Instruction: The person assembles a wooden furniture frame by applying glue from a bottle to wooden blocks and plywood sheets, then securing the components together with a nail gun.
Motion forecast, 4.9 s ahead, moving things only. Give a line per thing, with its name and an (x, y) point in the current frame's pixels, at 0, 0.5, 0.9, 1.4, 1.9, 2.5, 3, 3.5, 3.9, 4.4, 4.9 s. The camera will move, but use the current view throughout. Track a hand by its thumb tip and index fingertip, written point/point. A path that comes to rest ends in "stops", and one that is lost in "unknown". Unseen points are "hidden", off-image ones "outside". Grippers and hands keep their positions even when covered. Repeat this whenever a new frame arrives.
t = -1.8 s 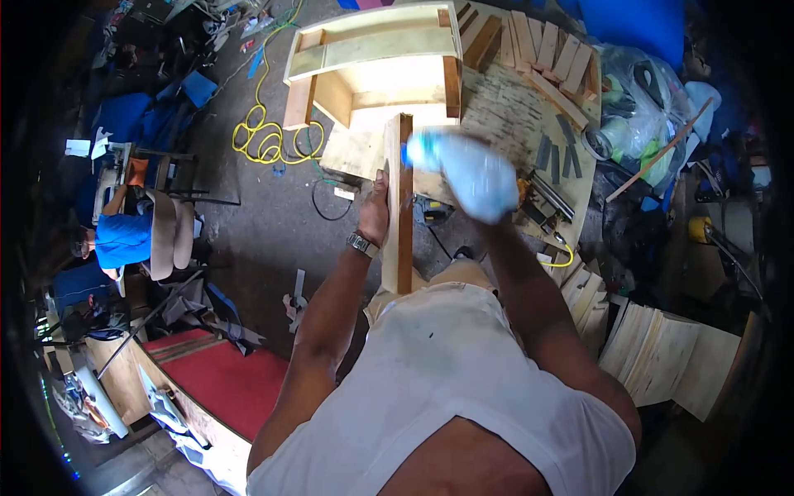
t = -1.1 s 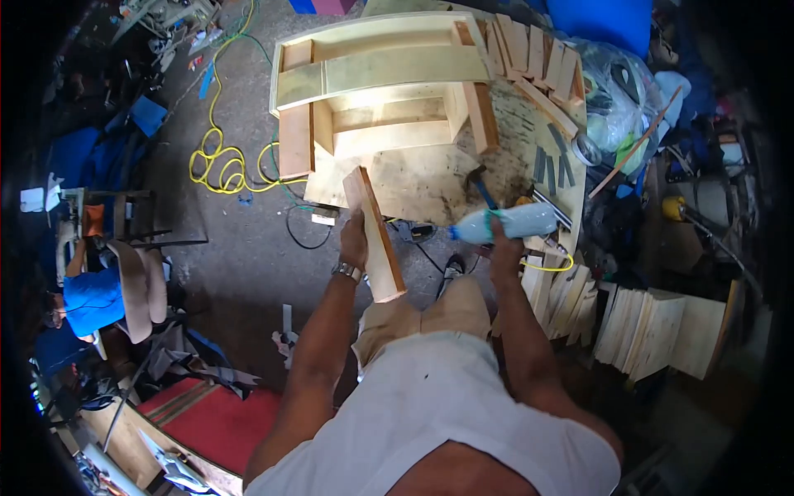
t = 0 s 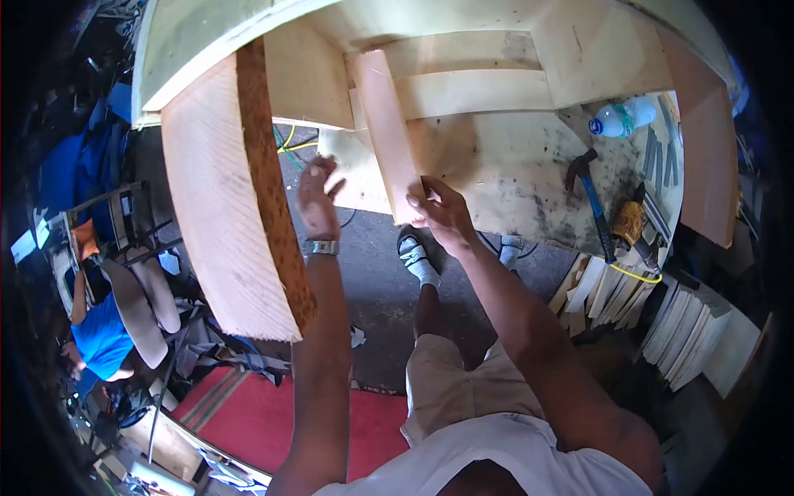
wooden block: (390, 136) (375, 128) (386, 125) (386, 109) (401, 95) (379, 121) (357, 145) (346, 164) (349, 140) (374, 101) (387, 106)
yellow pneumatic nail gun: (635, 226) (635, 226) (635, 226) (635, 226) (635, 226) (635, 226) (635, 226) (635, 226) (635, 226) (635, 226) (619, 230)
left hand: (319, 169)/(319, 156) (345, 119)/(340, 131) (354, 128)/(350, 147) (407, 119)/(345, 122) (395, 119)/(344, 125) (390, 125)/(348, 132) (392, 134)/(334, 124) (398, 181)/(339, 173) (375, 124)/(335, 132) (391, 115)/(346, 133) (384, 117)/(344, 141)
right hand: (410, 197)/(410, 184) (385, 177)/(392, 149) (393, 177)/(393, 154) (402, 172)/(401, 156) (411, 182)/(407, 166) (378, 110)/(379, 75) (403, 99)/(393, 84) (383, 100)/(388, 84) (387, 95)/(382, 83) (626, 166)/(629, 145) (638, 257)/(648, 234)

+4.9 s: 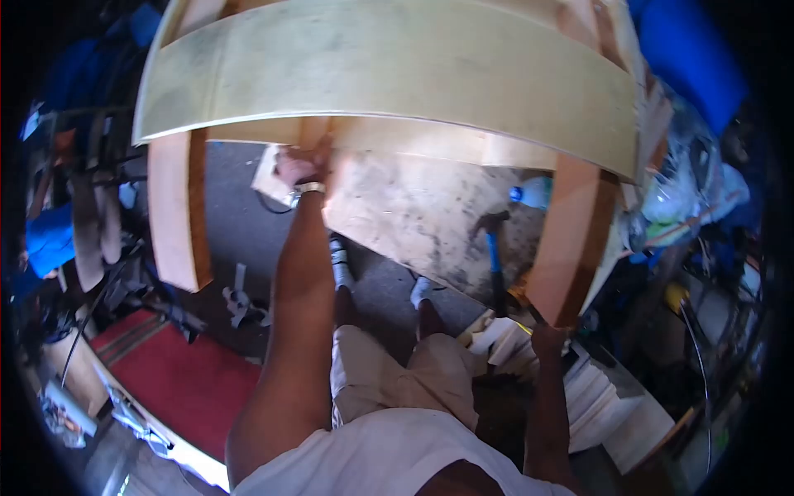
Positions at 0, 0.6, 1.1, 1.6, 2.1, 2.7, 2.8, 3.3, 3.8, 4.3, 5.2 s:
wooden block: (315, 139) (312, 123) (309, 125) (312, 120) (297, 156) (298, 158) (299, 158) (306, 155) (314, 152) stops
yellow pneumatic nail gun: (526, 293) (528, 309) (443, 280) (408, 219) hidden (135, 398) (164, 399) (405, 444) (369, 409) (341, 398) (384, 428)
left hand: (328, 138)/(292, 148) (329, 140)/(288, 146) (330, 140)/(278, 142) (331, 142)/(293, 145) (305, 146)/(283, 152) (299, 144)/(278, 143) (305, 144)/(282, 145) (282, 174)/(266, 162) (158, 151)/(143, 97) (162, 232)/(214, 209) (462, 439)/(516, 446)
right hand: (531, 322)/(548, 305) (527, 335)/(538, 321) (445, 317)/(451, 302) (420, 238)/(427, 251) (370, 466)/(433, 423) (182, 445)/(225, 422) (220, 460)/(267, 438) (396, 450)/(399, 446) (355, 418)/(382, 412) (323, 414)/(354, 405) (371, 438)/(385, 433)

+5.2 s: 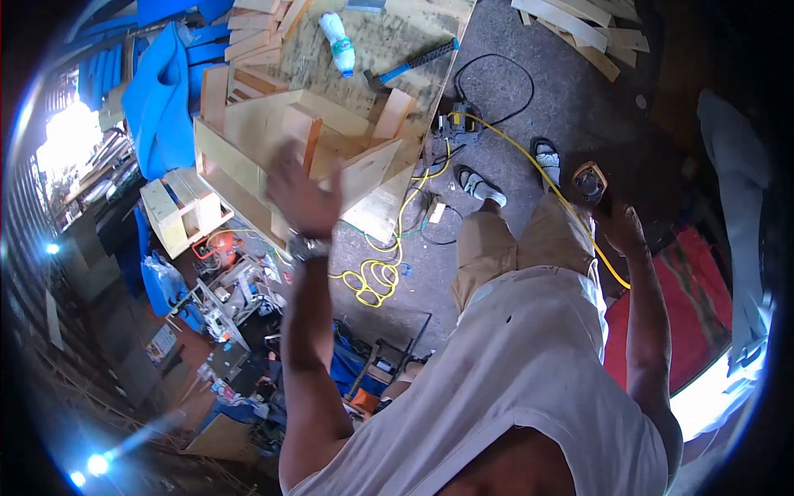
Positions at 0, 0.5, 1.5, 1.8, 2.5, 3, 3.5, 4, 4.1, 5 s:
wooden block: (393, 117) (398, 108) (390, 115) (388, 113) (394, 103) (385, 136) stops
yellow pneumatic nail gun: (592, 187) (547, 215) (555, 158) (465, 177) (482, 174) (462, 37) (414, 15) (421, 11) stops
blue-handled claw hammer: (407, 66) (407, 66) (407, 66) (407, 66) (407, 66) (407, 66) (407, 66) (407, 66) (400, 73) (443, 69)
left hand: (343, 158)/(294, 143) (411, 124)/(376, 120) (409, 112)/(387, 113) (406, 112)/(378, 109) (408, 97)/(375, 103) (416, 241)/(402, 233) (405, 290)/(397, 287) (227, 236)/(231, 241) (236, 249)/(233, 262) (400, 116)/(379, 119)
right hand: (593, 210)/(603, 189) (536, 236)/(551, 218) (542, 174)/(545, 170) (473, 175)/(463, 187) (481, 175)/(474, 183) (483, 51)/(466, 17) (428, 11)/(396, 9) (422, 55)/(405, 41) (423, 62)/(409, 48) (443, 73)/(456, 86)

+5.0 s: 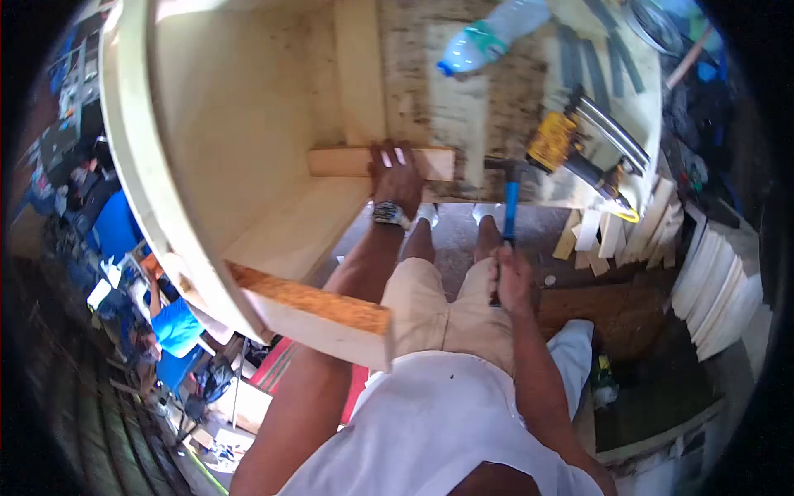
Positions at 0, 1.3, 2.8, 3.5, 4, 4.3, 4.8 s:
wooden block: (378, 162) (378, 162) (403, 151) (403, 146) (405, 151) (410, 158) (409, 157)
yellow pneumatic nail gun: (578, 149) (578, 149) (443, 289) (375, 240) (372, 237) (369, 233) (365, 234)
blue-handled claw hammer: (509, 217) (478, 159) stops
left hand: (424, 175)/(402, 144) (424, 189)/(389, 140) (433, 157)/(379, 138) (427, 147)/(375, 144) (428, 153)/(382, 146) stops
right hand: (506, 247)/(494, 256) (532, 199)/(554, 170) (446, 304)/(438, 298) (392, 252)/(370, 245) (389, 247)/(368, 243) (385, 243)/(363, 233) (381, 243)/(360, 238)

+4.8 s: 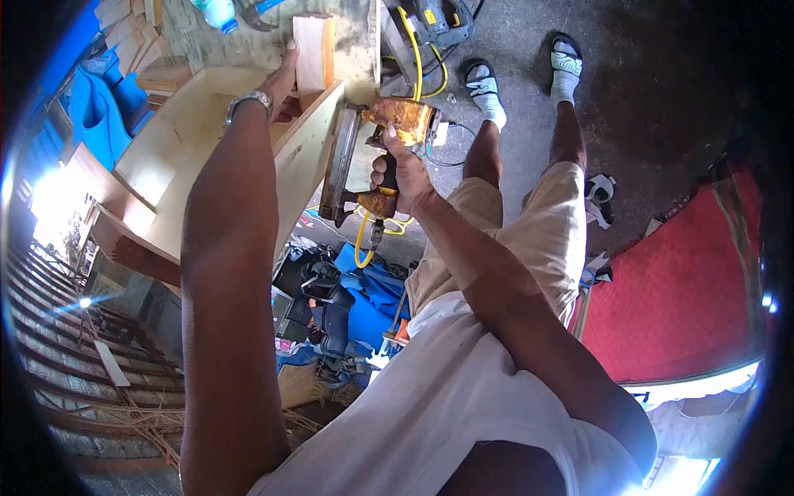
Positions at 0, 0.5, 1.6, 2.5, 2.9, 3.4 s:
wooden block: (314, 60) (305, 64) (99, 304) (127, 260) (136, 402) (136, 402)
plywood furniture frame: (198, 164) (198, 164) (226, 281) (249, 246) (242, 269) (242, 269)
yellow pneumatic nail gun: (386, 140) (427, 136) (633, 406) outside hidden hidden
left hand: (293, 42)/(309, 82) (290, 40)/(265, 51) (186, 368)/(179, 360) (229, 299)/(231, 295) (168, 368)/(169, 375) (180, 378)/(161, 366)
right hand: (390, 130)/(380, 149) (432, 124)/(429, 136) (581, 403)/(583, 364) outside (146, 462)/outside (127, 495)/outside

